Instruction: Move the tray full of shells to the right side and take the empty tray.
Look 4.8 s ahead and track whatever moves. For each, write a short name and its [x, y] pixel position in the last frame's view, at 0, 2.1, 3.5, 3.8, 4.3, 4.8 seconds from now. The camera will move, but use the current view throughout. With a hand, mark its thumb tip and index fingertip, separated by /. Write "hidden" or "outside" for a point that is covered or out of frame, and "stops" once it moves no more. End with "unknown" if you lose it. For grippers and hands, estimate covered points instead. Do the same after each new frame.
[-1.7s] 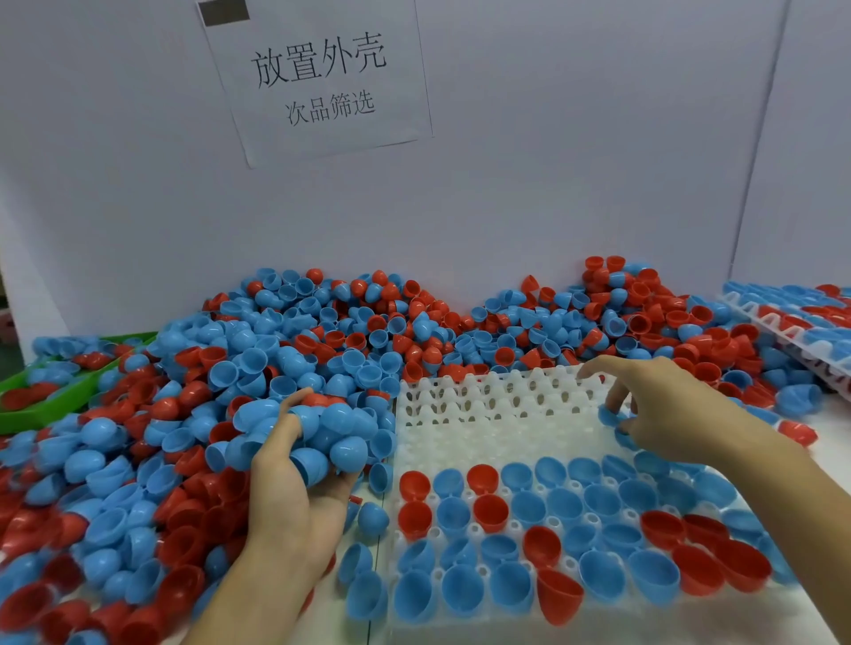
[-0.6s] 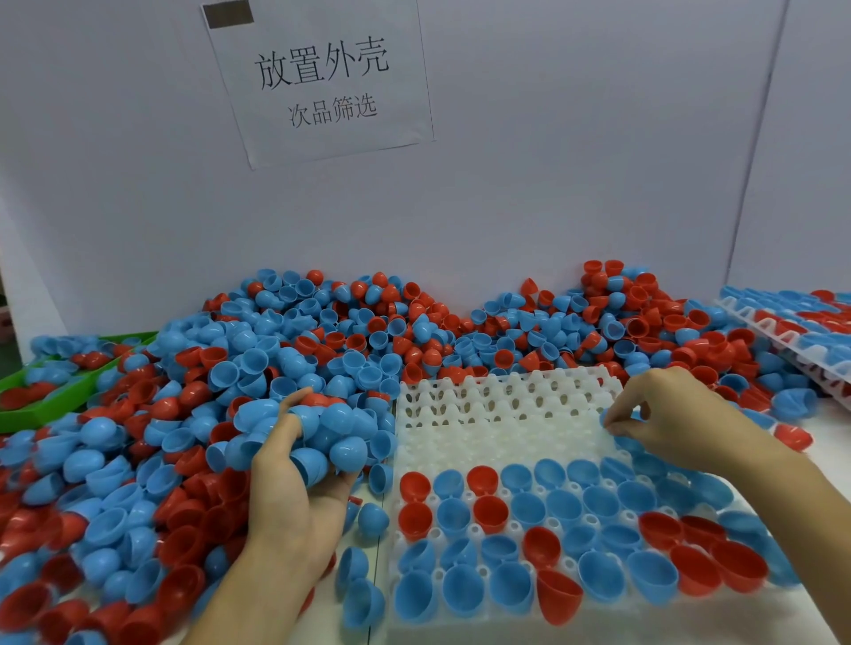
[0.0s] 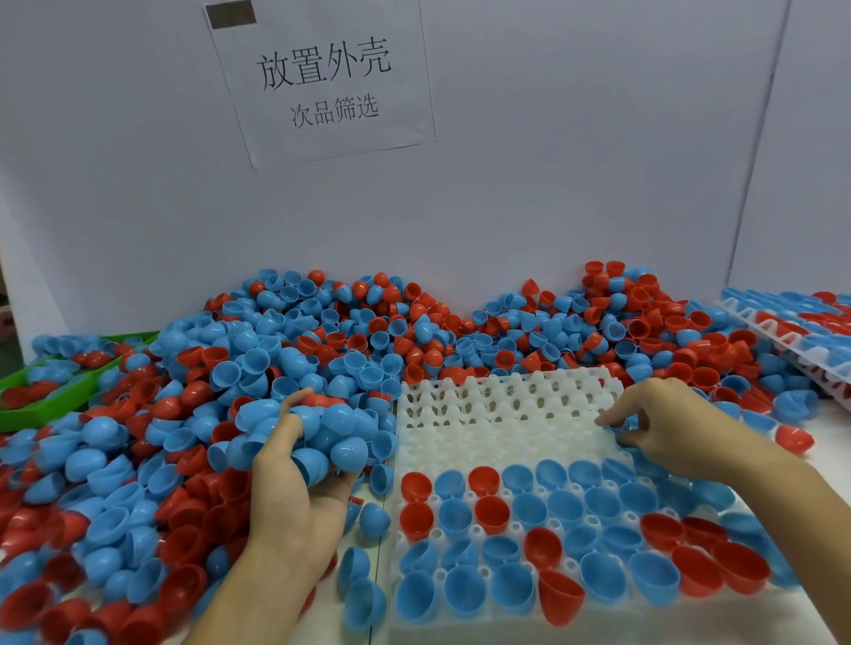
handful of blue and red plastic shells: [323, 432] [291, 429] [324, 432] [328, 429] [334, 433] [318, 440]
first few blue plastic shells: [628, 427] [607, 431] hidden hidden hidden hidden
second few blue plastic shells: [359, 589] [339, 576] [589, 432] hidden hidden hidden
left hand: [316, 407]/[320, 391] [278, 404]/[278, 392] [323, 406]/[328, 390] [326, 405]/[329, 391] [335, 422]/[334, 402] [331, 414]/[334, 406]
right hand: [630, 441]/[593, 422] [342, 565]/[339, 543] [557, 391]/[540, 397] [388, 386]/[378, 385] [370, 407]/[373, 379] [345, 450]/[349, 428]

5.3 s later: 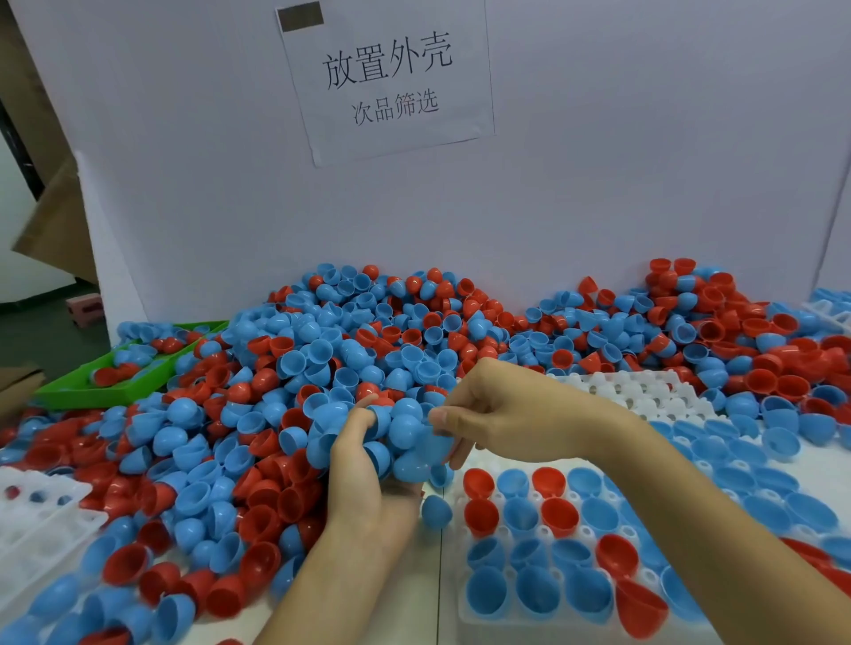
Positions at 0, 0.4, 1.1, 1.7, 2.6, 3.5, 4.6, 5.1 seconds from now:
handful of blue and red plastic shells: [386, 434] [380, 435] [382, 431] [382, 432] [407, 436] [392, 426] stops
third few blue plastic shells: [436, 443] [435, 455] [605, 388] [629, 439] [634, 442] hidden hidden hidden
fourth few blue plastic shells: hidden hidden hidden hidden [431, 469] [528, 399] [600, 444] [604, 442]
left hand: [386, 400]/[409, 403] [387, 406]/[396, 406] [386, 404]/[388, 405] [389, 403]/[391, 401] [409, 405]/[416, 385] [402, 408]/[411, 397] [399, 404]/[405, 392] [401, 404]/[410, 389]
right hand: [428, 406]/[434, 442] [424, 454]/[410, 432] [595, 387]/[593, 382] [642, 444]/[623, 434] [440, 461]/[451, 451] [523, 392]/[523, 390] [600, 436]/[589, 436] [630, 409]/[614, 414]

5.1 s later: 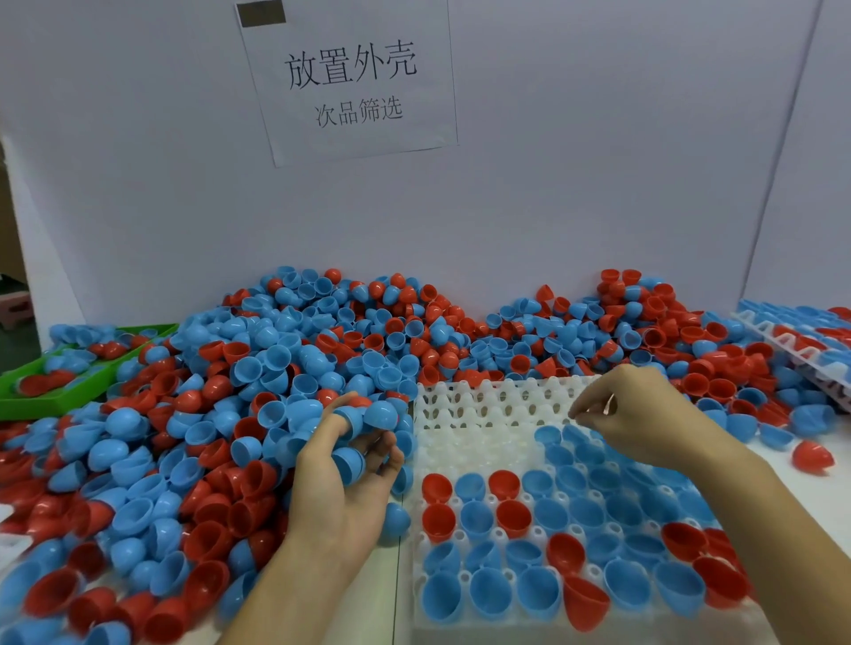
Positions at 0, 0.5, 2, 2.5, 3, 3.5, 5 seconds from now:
handful of blue and red plastic shells: [354, 431] [354, 431] [380, 443] [375, 447] [372, 443] [381, 442] [345, 435]
fifth few blue plastic shells: hidden hidden hidden hidden hidden [421, 466] [383, 499]
left hand: [360, 411]/[369, 395] [362, 412]/[371, 399] [386, 393]/[415, 411] [390, 403]/[393, 397] [383, 402]/[384, 395] [396, 401]/[402, 397] [354, 402]/[344, 387]
right hand: [580, 412]/[566, 417] [575, 427]/[558, 424] [409, 461]/[403, 479] [420, 450]/[419, 450] [412, 450]/[401, 453] [412, 463]/[394, 442] [382, 496]/[396, 467]

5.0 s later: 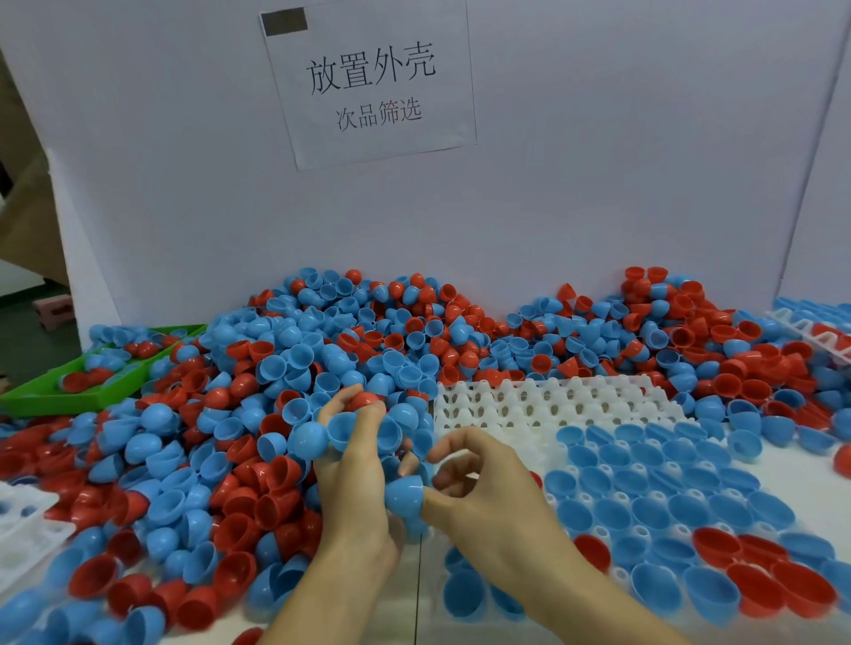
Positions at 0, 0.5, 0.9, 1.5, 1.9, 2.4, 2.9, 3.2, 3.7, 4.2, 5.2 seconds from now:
handful of blue and red plastic shells: [367, 432] [366, 431] [354, 431] [372, 430] [384, 432] [402, 438] [396, 438] [387, 433] [398, 437] stops
fifth few blue plastic shells: [406, 495] [409, 497] [534, 383] [537, 444] [544, 446] stops
sixth few blue plastic shells: hidden hidden hidden hidden hidden hidden [453, 429] [460, 423] [468, 419] [469, 414] [451, 426]
left hand: [376, 400]/[366, 385] [380, 396]/[370, 378] [370, 395]/[361, 381] [389, 399]/[384, 384] [405, 410]/[407, 388] [424, 422]/[434, 402] [415, 410]/[424, 403] [406, 401]/[410, 405] [421, 406]/[423, 415] [425, 414]/[421, 415] [443, 419]/[434, 410]
right hand: [404, 492]/[418, 464] [413, 496]/[415, 456] [530, 384]/[545, 345] [547, 437]/[497, 408] [539, 399]/[506, 381] [438, 429]/[428, 408] [450, 428]/[435, 419] [458, 423]/[437, 412] [479, 401]/[462, 397] [478, 395]/[473, 393] [439, 429]/[449, 438]

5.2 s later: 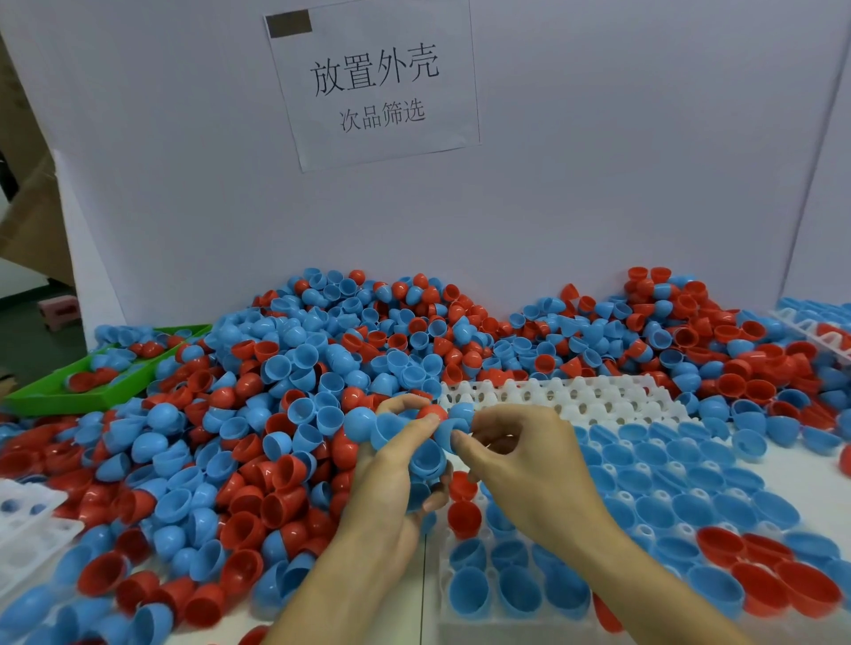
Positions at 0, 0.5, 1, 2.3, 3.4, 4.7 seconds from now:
handful of blue and red plastic shells: [410, 438] [396, 436] [391, 434] [412, 448] [402, 445] [426, 453]
sixth few blue plastic shells: [456, 426] [537, 396] [515, 449] hidden hidden hidden
pair of red plastic shells: [432, 415] [421, 419] [415, 417] [482, 405] [496, 438] [488, 452]
left hand: [448, 418]/[439, 409] [426, 417]/[424, 413] [422, 414]/[422, 413] [442, 420]/[460, 409] [432, 417]/[434, 419] [429, 392]/[463, 456]
right hand: [444, 428]/[454, 437] [529, 395]/[544, 399] [521, 443]/[516, 435] [486, 411]/[478, 407] [499, 433]/[490, 432] [441, 444]/[426, 433]

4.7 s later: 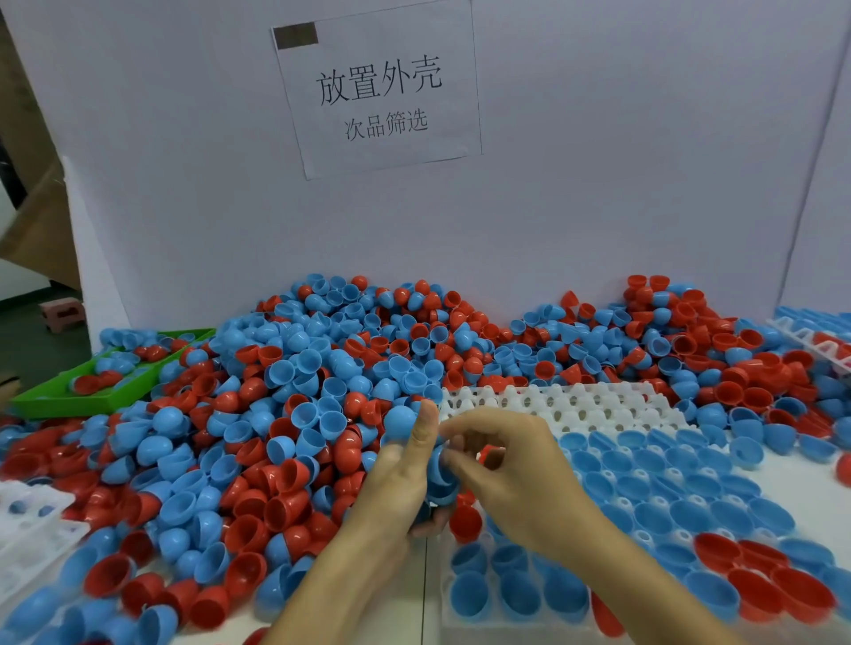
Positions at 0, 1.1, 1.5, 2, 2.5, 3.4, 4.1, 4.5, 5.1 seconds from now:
handful of blue and red plastic shells: [428, 459] [415, 454] [412, 456] [405, 449] [406, 441] [447, 470] [435, 473] [416, 464] [420, 460]
seventh few blue plastic shells: [443, 465] [451, 422] [491, 406] [456, 452] stops
eighth few blue plastic shells: hidden hidden hidden hidden hidden [476, 416] [668, 391] [670, 420] hidden
left hand: [431, 399]/[464, 462] [442, 417]/[444, 437] [443, 414]/[443, 445] [406, 416]/[412, 427] [423, 405]/[416, 420] [498, 457]/[464, 426] [447, 413]/[455, 432] [416, 420]/[440, 435] [420, 444]/[444, 425]
right hand: [443, 450]/[428, 439] [466, 413]/[464, 402] [488, 401]/[484, 412] [463, 439]/[467, 437] [465, 431]/[460, 428] [476, 416]/[469, 406] [674, 390]/[662, 380] [683, 410]/[666, 412] [618, 369]/[597, 372]

